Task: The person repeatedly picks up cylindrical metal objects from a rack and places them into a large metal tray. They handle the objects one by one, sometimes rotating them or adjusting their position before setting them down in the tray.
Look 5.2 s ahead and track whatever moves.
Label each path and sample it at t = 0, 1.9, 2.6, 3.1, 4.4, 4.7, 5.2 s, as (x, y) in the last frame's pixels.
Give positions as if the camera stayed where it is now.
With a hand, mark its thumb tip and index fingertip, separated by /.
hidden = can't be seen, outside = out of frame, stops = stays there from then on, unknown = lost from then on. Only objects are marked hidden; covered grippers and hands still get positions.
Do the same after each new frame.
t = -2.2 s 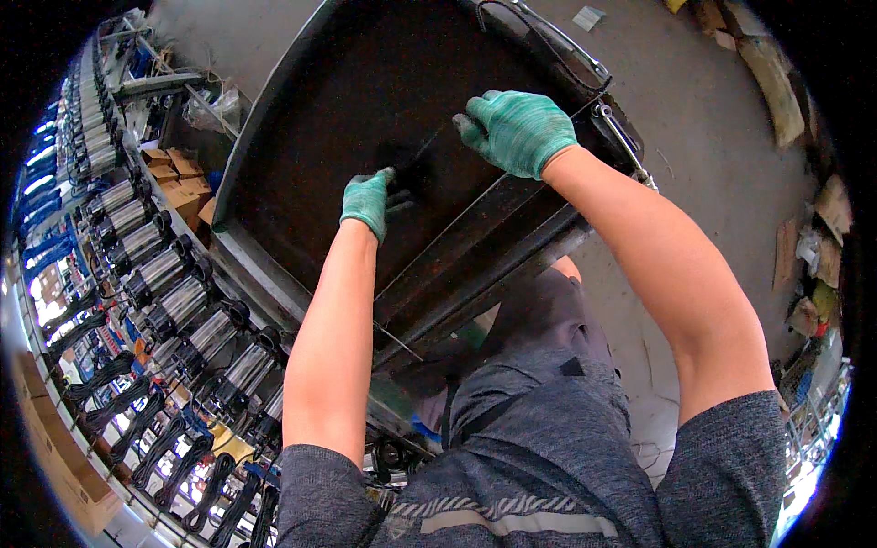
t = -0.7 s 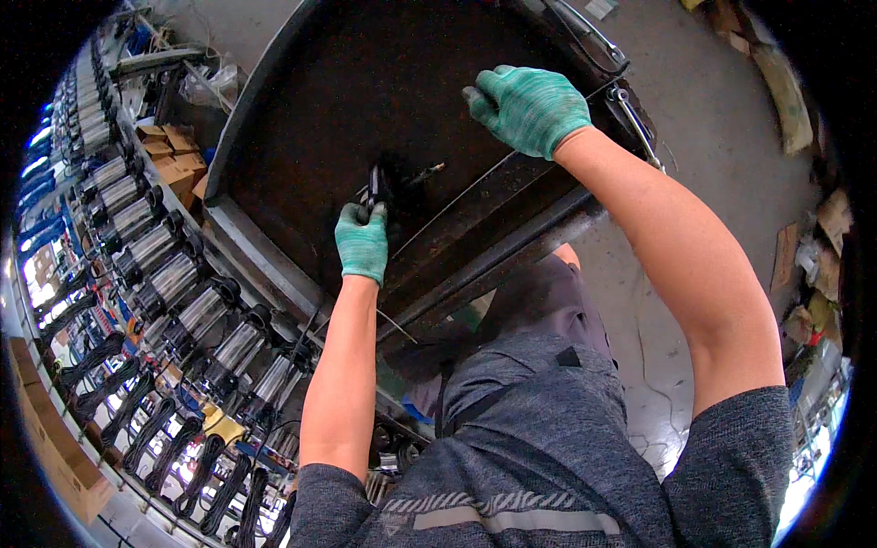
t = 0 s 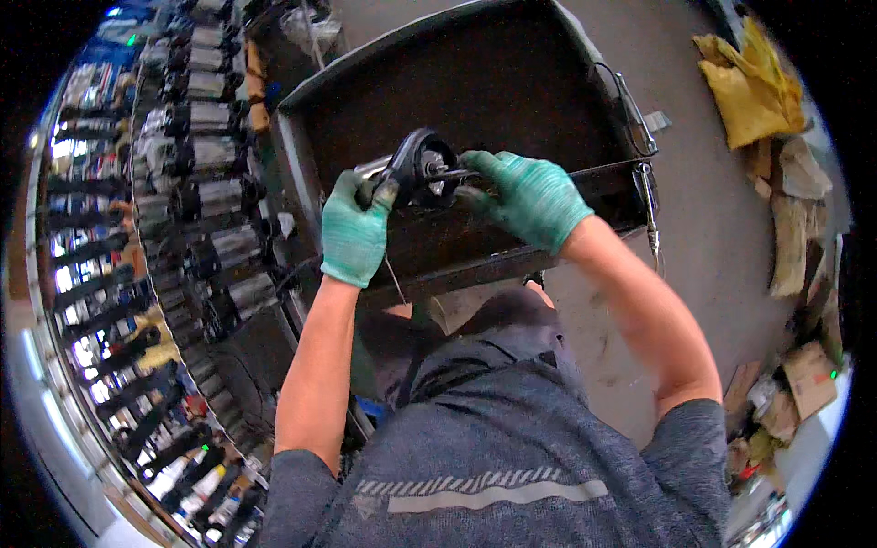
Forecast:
steel pump with black ends and cable: (408, 170) (432, 266) (422, 271) stops
metal socket wrench with crossbar: hidden (368, 286) (369, 289) (368, 288) (365, 291) (335, 290) (338, 269)
left hand: (394, 185)/(369, 198) (350, 297)/(349, 281) (354, 292)/(356, 286) (350, 290)/(352, 282) (335, 288)/(348, 291) (314, 292)/(326, 305) (322, 276)/(327, 286)
right hand: (473, 182)/(478, 159) (465, 255)/(456, 239) stops

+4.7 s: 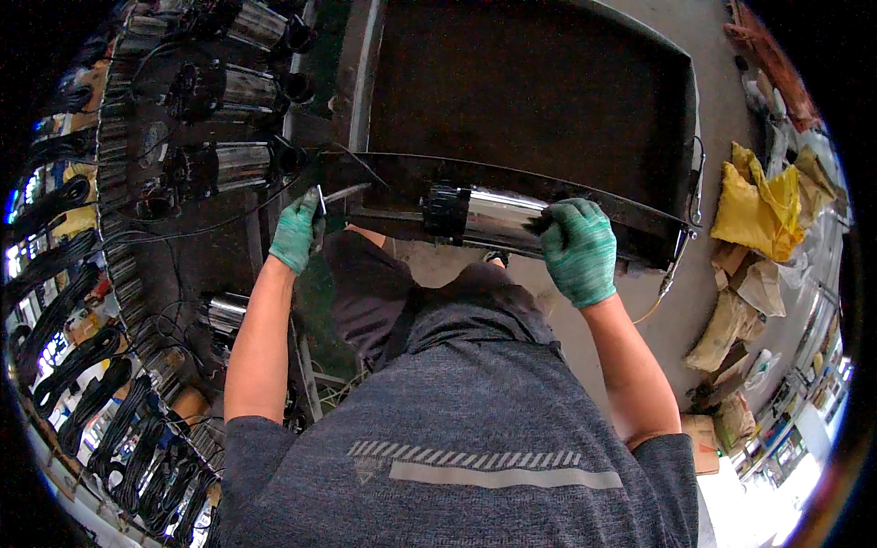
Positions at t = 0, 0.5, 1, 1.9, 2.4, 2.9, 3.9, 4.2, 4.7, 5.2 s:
steel pump with black ends and cable: (497, 218) (498, 221) (499, 220) (500, 211) (490, 204) (498, 207) (500, 206) (496, 200) (492, 207) (658, 282)
metal socket wrench with crossbar: (341, 195) (347, 172) hidden hidden hidden hidden hidden hidden hidden hidden
metal air adapter rod with crossbar: hidden hidden hidden (568, 238) (555, 224) (564, 223) (566, 224) (557, 218) (601, 212) (668, 246)
left hand: (315, 188)/(321, 209) (327, 172)/(321, 187) (319, 156)/(328, 142) (448, 241)/(447, 176) (447, 229)/(447, 167) (459, 235)/(447, 168) (463, 235)/(447, 168) (457, 229)/(444, 164) (373, 201)/(378, 176) (506, 312)/(503, 256)
right hand: (554, 226)/(552, 214) (555, 225)/(552, 215) (553, 224)/(550, 215) (584, 232)/(580, 256) (581, 239)/(578, 232) (579, 222)/(567, 219) (579, 217)/(567, 205) (570, 240)/(565, 214) (620, 226)/(616, 214) (661, 258)/(665, 251)

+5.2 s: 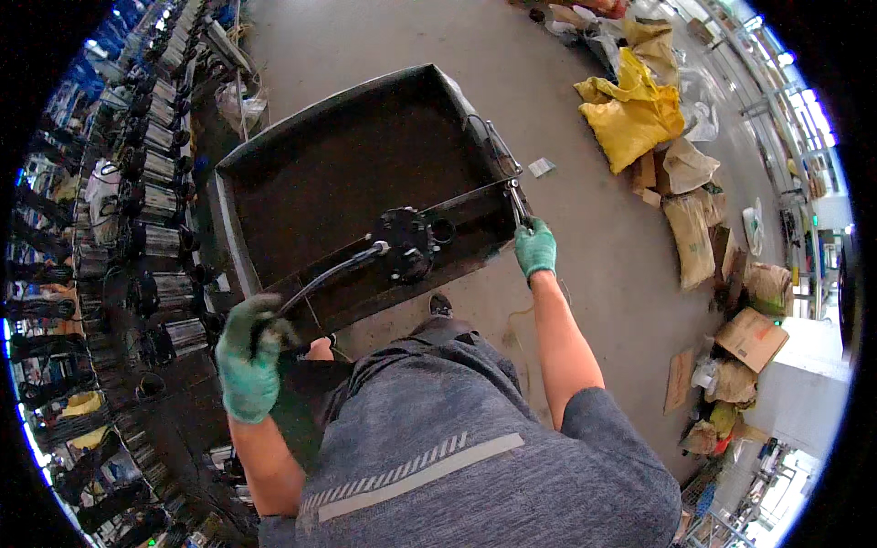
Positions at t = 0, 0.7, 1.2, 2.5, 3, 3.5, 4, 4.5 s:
steel pump with black ends and cable: (403, 244) (411, 244) (416, 242) (409, 259) (306, 319) (205, 425) (214, 423) (214, 423)
left hand: (269, 325)/(264, 300) (290, 308)/(290, 282) (293, 305)/(293, 281) (272, 312)/(265, 286) (201, 380)/(194, 369) (154, 450)/(144, 446) (175, 399)/(170, 394) (137, 359)/(154, 351)
right hand: (520, 226)/(524, 219) (458, 226)/(461, 218) (459, 223)/(462, 216) (459, 241)/(456, 228) (374, 274)/(354, 251) (219, 413)/(227, 400) (261, 384)/(261, 382) (321, 328)/(321, 331)

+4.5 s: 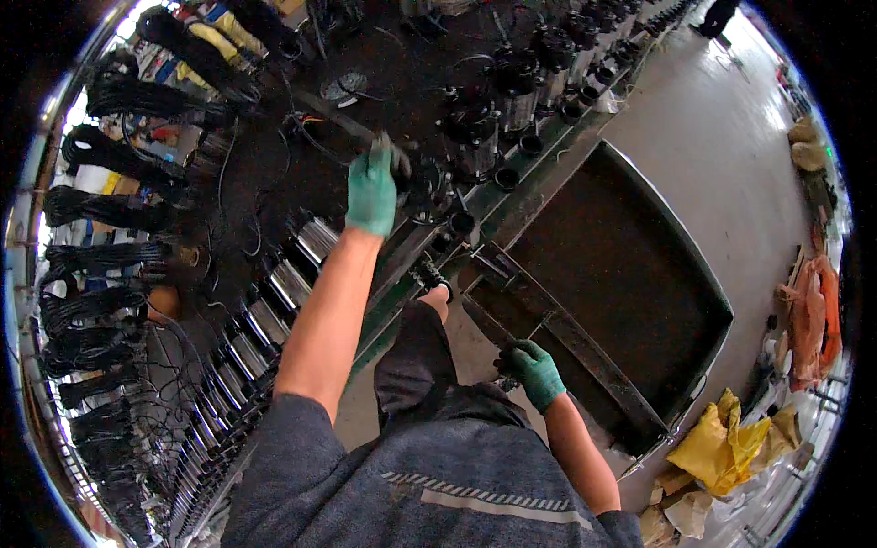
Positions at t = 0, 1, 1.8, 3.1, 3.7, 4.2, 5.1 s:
steel pump with black ends and cable: (429, 190) (551, 351) (541, 334) (539, 327) (538, 328) (542, 334) (553, 342)
metal air adapter rod with crossbar: hidden hidden (631, 451) (580, 388) stops
left hand: (383, 136)/(406, 158) (498, 296)/(483, 305) (525, 336)/(515, 300) (526, 334)/(508, 299) (524, 334)/(509, 298) (525, 333)/(513, 302) (534, 342)/(515, 306)
right hand: (514, 348)/(506, 343) (593, 397)/(608, 379) (621, 456)/(628, 460) (600, 398)/(596, 394) (602, 402)/(587, 403) (612, 398)/(595, 391) (604, 393)/(595, 392)

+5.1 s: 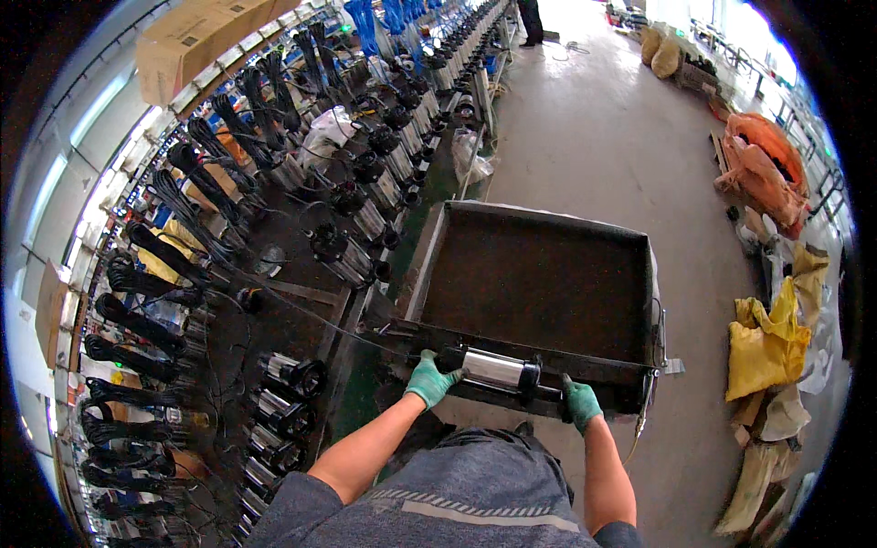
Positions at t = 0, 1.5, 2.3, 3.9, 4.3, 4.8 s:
steel pump with black ends and cable: (495, 370) (489, 374) (470, 365) (474, 369) (469, 367) (500, 371)
metal air nozzle with yellow hose: (644, 408) (644, 408) (647, 370) (564, 441) (646, 425) (648, 412)
left hand: (465, 373)/(439, 357) (455, 377)/(439, 360) (445, 368)/(428, 352) stops
right hand: (564, 381)/(559, 387) (563, 379)/(556, 388) (632, 366)/(644, 366) (571, 388)/(566, 386) (651, 385)/(654, 382) (654, 372)/(667, 370)

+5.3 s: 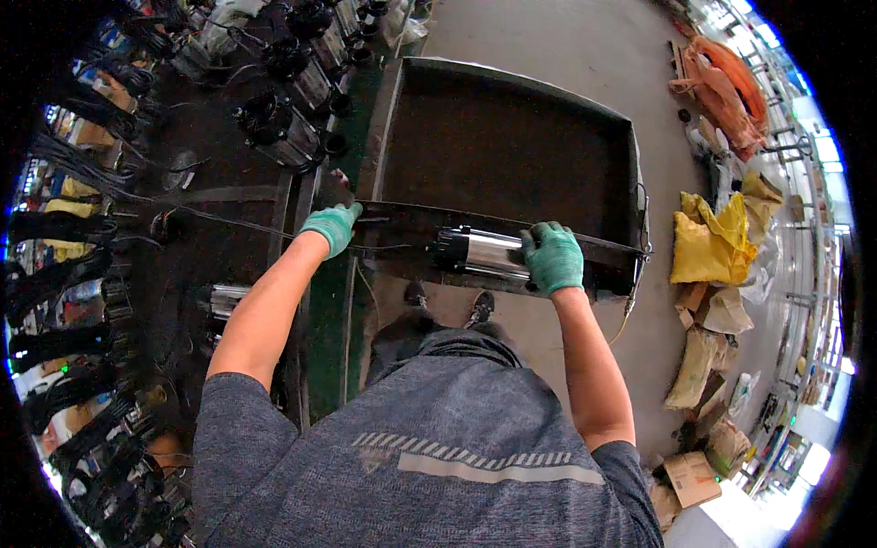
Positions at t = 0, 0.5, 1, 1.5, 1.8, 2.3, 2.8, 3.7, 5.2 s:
metal socket wrench with crossbar: (370, 219) (403, 234) (412, 243) (412, 241) (413, 243) (415, 242) (410, 242) (409, 238) (403, 237)
left hand: (351, 230)/(355, 211) (385, 230)/(389, 229) (397, 231)/(401, 236) (398, 244)/(406, 234) (403, 249)/(405, 234) (401, 238)/(408, 230) (401, 244)/(395, 238) (393, 226)/(394, 234) (393, 250)/(395, 240)

